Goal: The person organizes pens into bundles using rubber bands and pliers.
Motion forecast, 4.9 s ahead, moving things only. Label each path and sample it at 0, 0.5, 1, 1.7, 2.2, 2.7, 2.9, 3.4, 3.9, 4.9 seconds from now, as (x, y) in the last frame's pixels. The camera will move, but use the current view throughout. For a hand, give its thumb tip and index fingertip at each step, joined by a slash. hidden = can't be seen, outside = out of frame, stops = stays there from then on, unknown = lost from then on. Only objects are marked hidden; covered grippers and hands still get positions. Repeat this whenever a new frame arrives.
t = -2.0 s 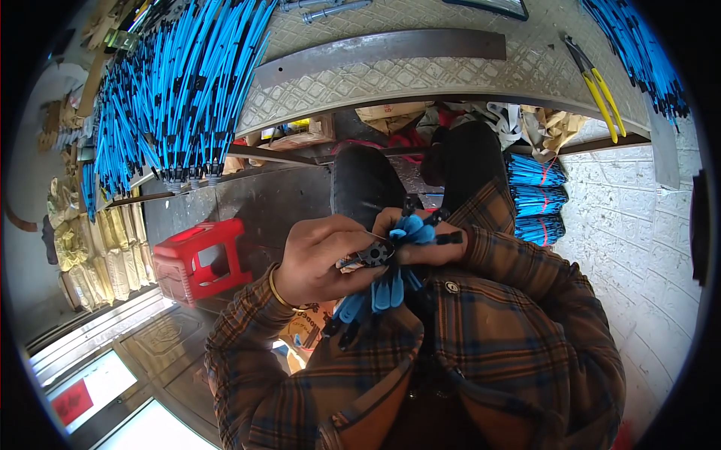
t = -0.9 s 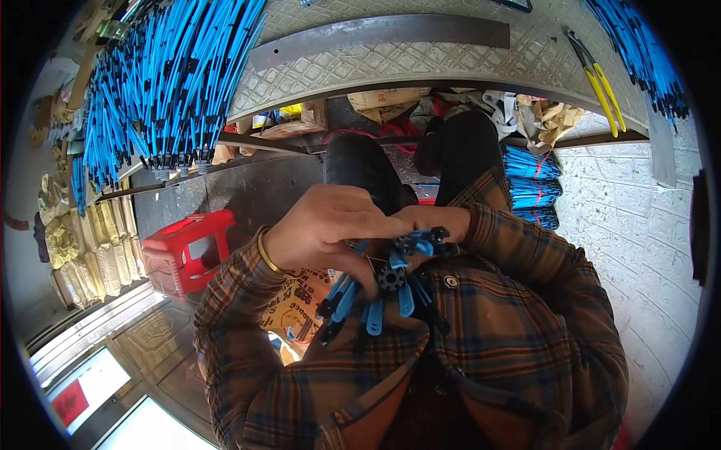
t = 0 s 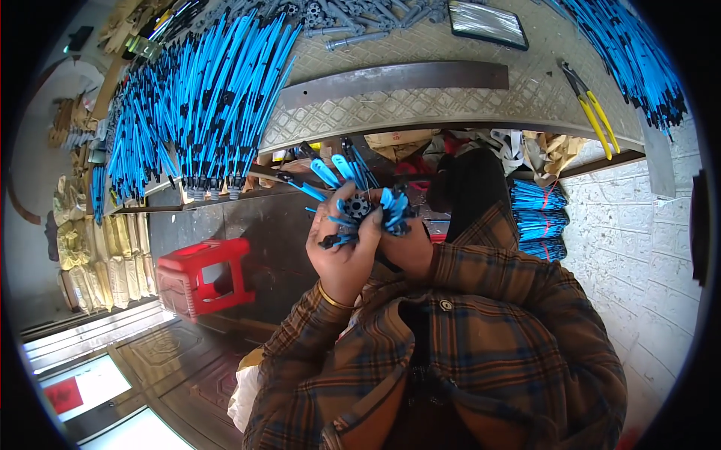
blue rib assembly with gray hub: (358, 208) (363, 222) (370, 229) (379, 224) (373, 214) (370, 212) (368, 217) (368, 218) (369, 226) (354, 212)
yellow-handled pliers: (589, 106) (589, 106) (589, 106) (589, 106) (589, 106) (566, 124) (448, 203) (428, 196) (441, 261) (429, 238)
left hand: (373, 214)/(350, 186) (371, 230)/(368, 206) (390, 234)/(384, 216) (394, 233)/(383, 215) (398, 222)/(385, 215) (395, 230)/(393, 204) (396, 239)/(397, 202) (400, 243)/(398, 196) (391, 254)/(399, 216) (375, 245)/(379, 211)
right hand: (360, 231)/(363, 196) (399, 250)/(383, 212) (389, 236)/(391, 225) (395, 229)/(398, 217) (537, 129)/(540, 122) (558, 158)/(556, 150) (486, 214)/(470, 200) (463, 202)/(446, 187) (459, 256)/(437, 266) (460, 264)/(431, 224)

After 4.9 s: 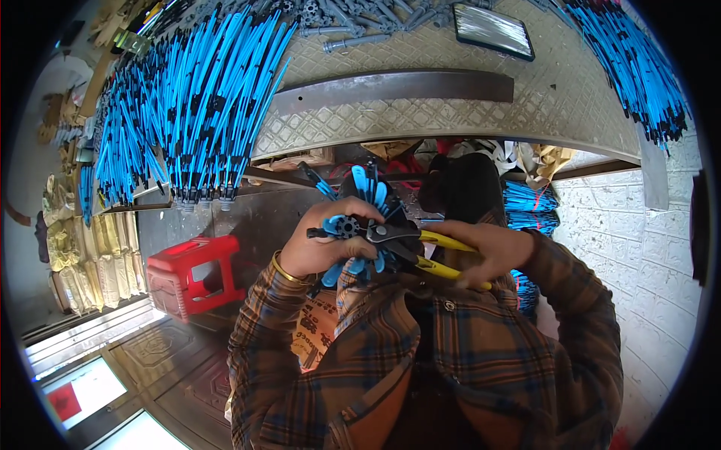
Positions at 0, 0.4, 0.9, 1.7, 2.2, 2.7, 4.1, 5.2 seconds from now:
blue rib assembly with gray hub: (351, 225) (356, 228) (364, 230) (362, 240) (364, 243) (362, 244) (369, 210) hidden
yellow-handled pliers: (426, 250) (428, 254) (428, 260) (428, 251) (425, 256) (418, 263) (584, 108) (599, 122)
left hand: (372, 259)/(377, 224) (375, 258)/(383, 223) (378, 264)/(392, 223) (380, 273)/(394, 230) (382, 278)/(398, 236) (373, 280)/(393, 241) (395, 235)/(406, 209) (165, 113)/(165, 99)
right hand: (457, 276)/(428, 235) (459, 279)/(425, 262) (444, 270)/(425, 274) (458, 258)/(450, 271) (450, 261)/(443, 273) (433, 269)/(433, 280) (573, 147)/(581, 118) (192, 109)/(203, 101)

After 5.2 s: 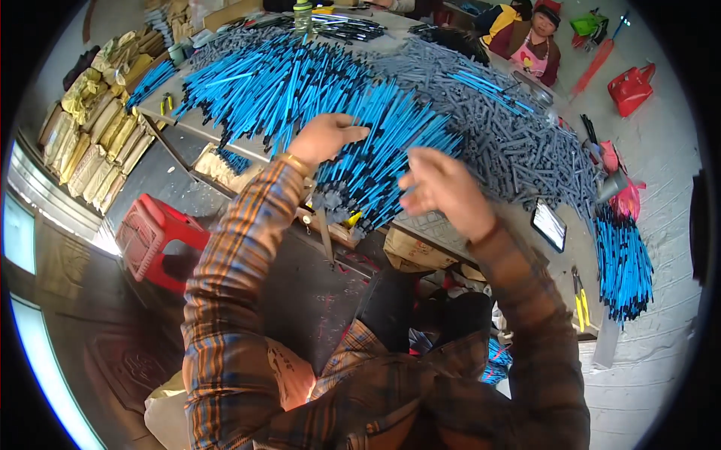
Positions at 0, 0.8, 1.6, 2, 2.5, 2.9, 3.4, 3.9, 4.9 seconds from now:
red plastic string: hidden hidden hidden (571, 436) (513, 268) (554, 242) (560, 185) (411, 145) (417, 161)
large bundle of blue ribs: (385, 152) (385, 152) (385, 152) (385, 152) (385, 152) (385, 152) (385, 152) (385, 152) (406, 165)
left hand: (373, 129)/(364, 114) (639, 196)/(630, 163) (559, 279)/(564, 266) (540, 386)/(552, 374) (586, 204)/(581, 197) (598, 182)/(595, 170) (479, 98)/(475, 111) (344, 112)/(345, 111) (369, 151)/(364, 140)
right hand: (421, 161)/(411, 157) (545, 378)/(540, 377) unknown

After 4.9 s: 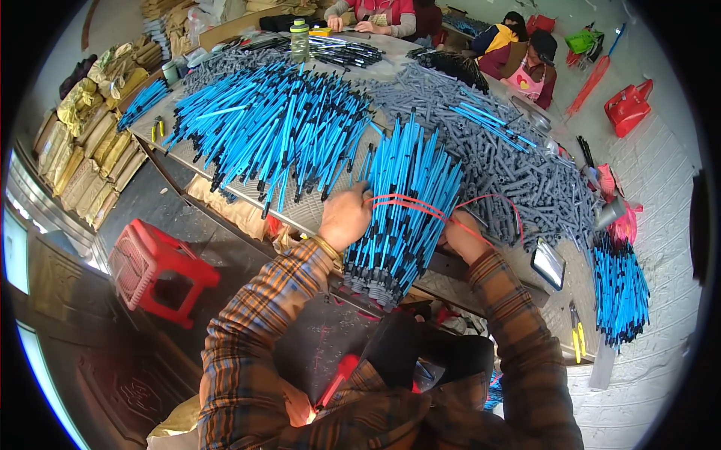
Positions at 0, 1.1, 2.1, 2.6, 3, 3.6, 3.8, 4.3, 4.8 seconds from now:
red plastic string: (415, 204) (444, 135) (411, 222) (410, 219) (412, 214) (432, 380) (435, 408) (460, 405) (480, 370)
large bundle of blue ribs: (403, 211) (435, 153) (404, 149) (409, 149) (399, 130) (493, 396) (455, 436) (466, 427) (460, 397)
left hand: (365, 195)/(360, 182) (388, 92)/(411, 106) (351, 143)/(362, 140) (366, 139)/(374, 134) (376, 137)/(389, 137) (496, 324)/(483, 326) (483, 405)/(462, 398) (501, 394)/(482, 391) (475, 371)/(471, 368)
right hand: (442, 215)/(434, 222) (488, 151)/(471, 141) (475, 167)/(463, 156) (460, 156)/(448, 154) (459, 142)/(443, 141) (529, 290)/(518, 298) (468, 362)/(459, 369) (501, 357)/(494, 368) (491, 356)/(483, 362)

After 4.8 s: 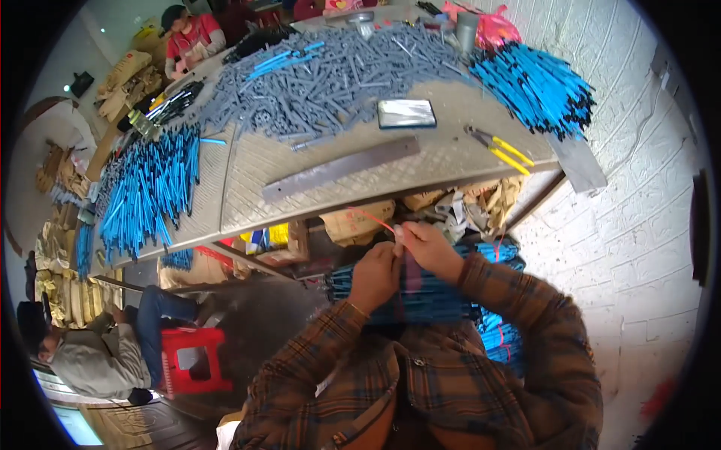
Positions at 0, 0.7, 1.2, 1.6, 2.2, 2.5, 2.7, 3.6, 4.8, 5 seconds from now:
red plastic string: (403, 253) (397, 262) (395, 274) (398, 274) (400, 275) (398, 269) (391, 275) (393, 284) (394, 293) (394, 293)
left hand: (400, 258)/(395, 257) (396, 248)/(389, 243) (383, 316)/(365, 317) (395, 308)/(390, 309) (391, 306)/(394, 301) (387, 311)/(389, 304) (386, 306)/(388, 303) (390, 300)/(389, 306) stops
right hand: (395, 233)/(400, 243) (391, 268)/(389, 284) (403, 278)/(403, 293) (407, 277)/(410, 294) (410, 280)/(410, 298) (398, 289)/(395, 294) (392, 298)/(391, 292) (402, 320)/(396, 317) (421, 283)/(411, 289) (425, 287)/(415, 294)

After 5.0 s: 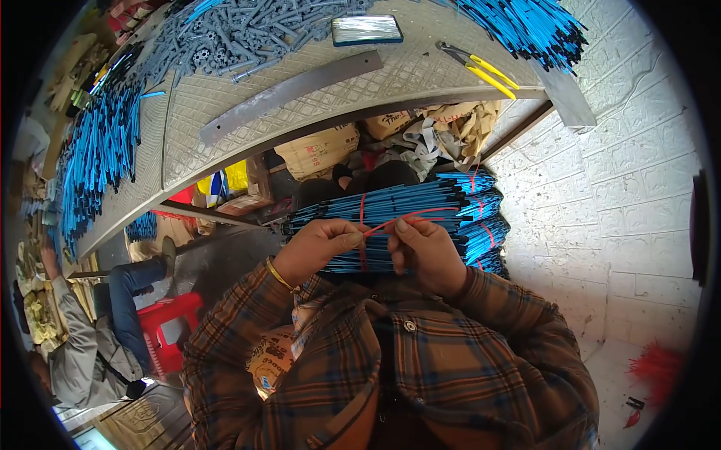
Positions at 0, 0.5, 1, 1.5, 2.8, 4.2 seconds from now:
red plastic string: (365, 233) (360, 221) (357, 201) (363, 203) (365, 225) (356, 218)
large bundle of blue ribs: (374, 227) (367, 225) (371, 227) (371, 207) (370, 227) (373, 236)
left hand: (361, 235)/(363, 246) (353, 231)/(355, 233) (343, 188)/(350, 198) (342, 225)/(345, 233) (321, 240)/(327, 245) (351, 204)/(351, 214)
right hand: (400, 224)/(390, 234) (416, 206)/(404, 223) (368, 201)/(373, 197) (368, 159)/(376, 160) (368, 183)/(370, 189) (351, 282)/(350, 268)

